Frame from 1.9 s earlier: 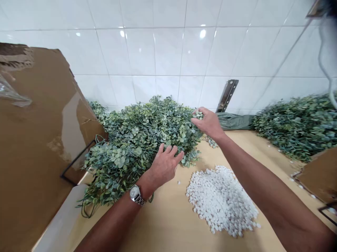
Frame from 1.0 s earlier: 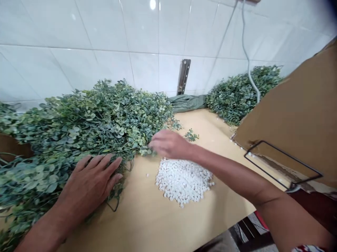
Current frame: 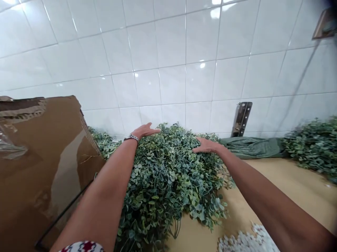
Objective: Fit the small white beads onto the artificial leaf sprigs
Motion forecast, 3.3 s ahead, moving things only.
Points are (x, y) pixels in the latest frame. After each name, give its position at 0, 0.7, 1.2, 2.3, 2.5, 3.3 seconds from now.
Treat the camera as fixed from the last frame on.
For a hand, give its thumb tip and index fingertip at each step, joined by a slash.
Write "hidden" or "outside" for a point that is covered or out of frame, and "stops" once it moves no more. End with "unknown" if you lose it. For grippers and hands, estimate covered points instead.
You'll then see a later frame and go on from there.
large heap of green artificial leaf sprigs: (166, 175) (149, 188) (150, 182) (159, 171) (159, 171) (169, 176)
left hand: (159, 131)/(154, 126) (147, 146)/(149, 143) (128, 181)/(135, 163) unknown
right hand: (192, 151)/(192, 138) (162, 151)/(159, 144) (163, 193)/(154, 164) (221, 145)/(222, 143) (232, 133)/(231, 133) outside

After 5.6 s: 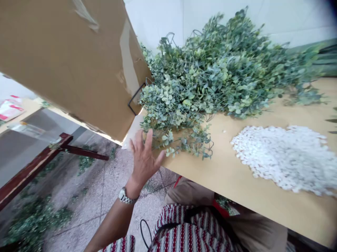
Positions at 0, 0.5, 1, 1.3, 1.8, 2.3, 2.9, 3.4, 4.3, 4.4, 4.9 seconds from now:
green artificial leaf sprig: hidden hidden (270, 183) (282, 200) (287, 210) (288, 229) (264, 209) (270, 194) (291, 215) stops
left hand: (164, 150)/(154, 129) (169, 153)/(170, 129) (183, 183)/(198, 174) (319, 246)/(306, 216) (325, 227)/(297, 220) (305, 248)/(291, 248) (289, 220)/(275, 224) (297, 206)/(287, 207) (317, 229)/(322, 240) (316, 230)/(322, 241) (312, 227)/(316, 237)

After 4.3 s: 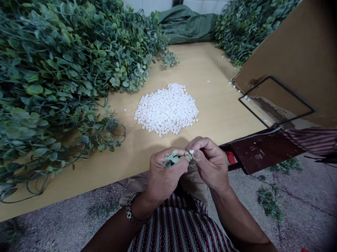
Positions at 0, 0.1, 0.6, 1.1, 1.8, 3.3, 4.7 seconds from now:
green artificial leaf sprig: (176, 159) (177, 159) (176, 158) (177, 159) (182, 163) (178, 162) (169, 161)
small white bead: (191, 151) (191, 151) (192, 151) (192, 152) (194, 153) (190, 157) (180, 158)
left hand: (188, 157)/(190, 162) (188, 158)/(190, 163) (186, 158)/(189, 163) (187, 158)/(190, 163) (188, 159)/(194, 164) (189, 160)/(192, 168) (185, 166)/(182, 170)
right hand: (192, 150)/(192, 154) (193, 151)/(192, 155) (194, 152)/(193, 154) (194, 153)/(194, 154) (195, 155)/(194, 156) (191, 162)/(189, 159) (187, 166)/(184, 169)

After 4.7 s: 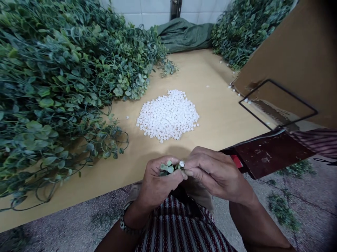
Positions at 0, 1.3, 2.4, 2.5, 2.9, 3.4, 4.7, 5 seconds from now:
green artificial leaf sprig: (171, 167) (176, 157) (175, 157) (175, 158) (177, 158) (179, 158) (174, 159) (172, 161)
small white bead: (182, 164) (183, 152) (183, 152) (183, 152) (185, 152) (187, 153) (183, 157) (181, 160)
small white bead: hidden (192, 154) (192, 153) (191, 153) (191, 154) (190, 156) (183, 167) (179, 172)
left hand: (187, 172)/(184, 176) (185, 158)/(190, 164) (185, 157)/(181, 165) (186, 158)/(182, 165) (186, 158)/(186, 165) (186, 158)/(187, 166) (171, 153)/(172, 161) (170, 153)/(170, 158)
right hand: (188, 172)/(185, 176) (192, 154)/(193, 156) (193, 155)/(192, 156) (192, 155)/(191, 156) (192, 157)/(189, 156) (190, 160)/(188, 158) (176, 139)/(176, 142) (179, 143)/(181, 148)

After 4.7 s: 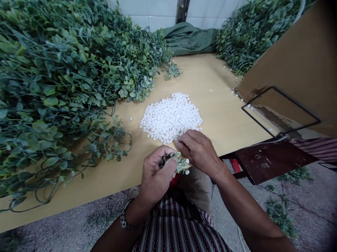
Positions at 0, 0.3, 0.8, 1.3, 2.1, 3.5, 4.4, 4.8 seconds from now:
green artificial leaf sprig: (178, 163) (176, 165) (176, 166) (175, 169) (187, 169) (188, 168) (190, 174) hidden
small white bead: (187, 161) (186, 165) (184, 163) (184, 167) (195, 171) hidden (195, 175) hidden
small white bead: (187, 172) (184, 176) (183, 175) (182, 179) (191, 182) (191, 183) (192, 186) hidden
left hand: (176, 157)/(176, 164) (174, 157)/(174, 162) (173, 159)/(175, 164) (171, 161)/(174, 164) (187, 164)/(190, 169) (187, 160)/(192, 167) (190, 169)/(195, 177) unknown
right hand: (179, 142)/(179, 145) (183, 147)/(184, 152) (187, 153)/(184, 156) (187, 158)/(182, 161) (191, 158)/(193, 161) (191, 160)/(190, 161) (199, 165)/(194, 160) (205, 146)/(199, 145)

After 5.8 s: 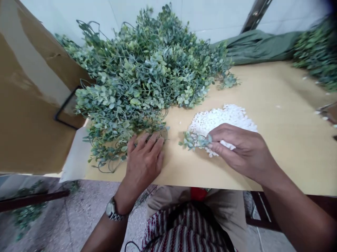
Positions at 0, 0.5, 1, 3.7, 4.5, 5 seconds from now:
green artificial leaf sprig: (196, 141) (235, 151) (223, 170) hidden hidden hidden
left hand: (160, 151)/(165, 140) (237, 190)/(235, 169) (249, 185)/(232, 163) unknown
right hand: (210, 145)/(206, 149) (251, 165)/(250, 167) (228, 180)/(230, 193) (300, 155)/(289, 146) unknown

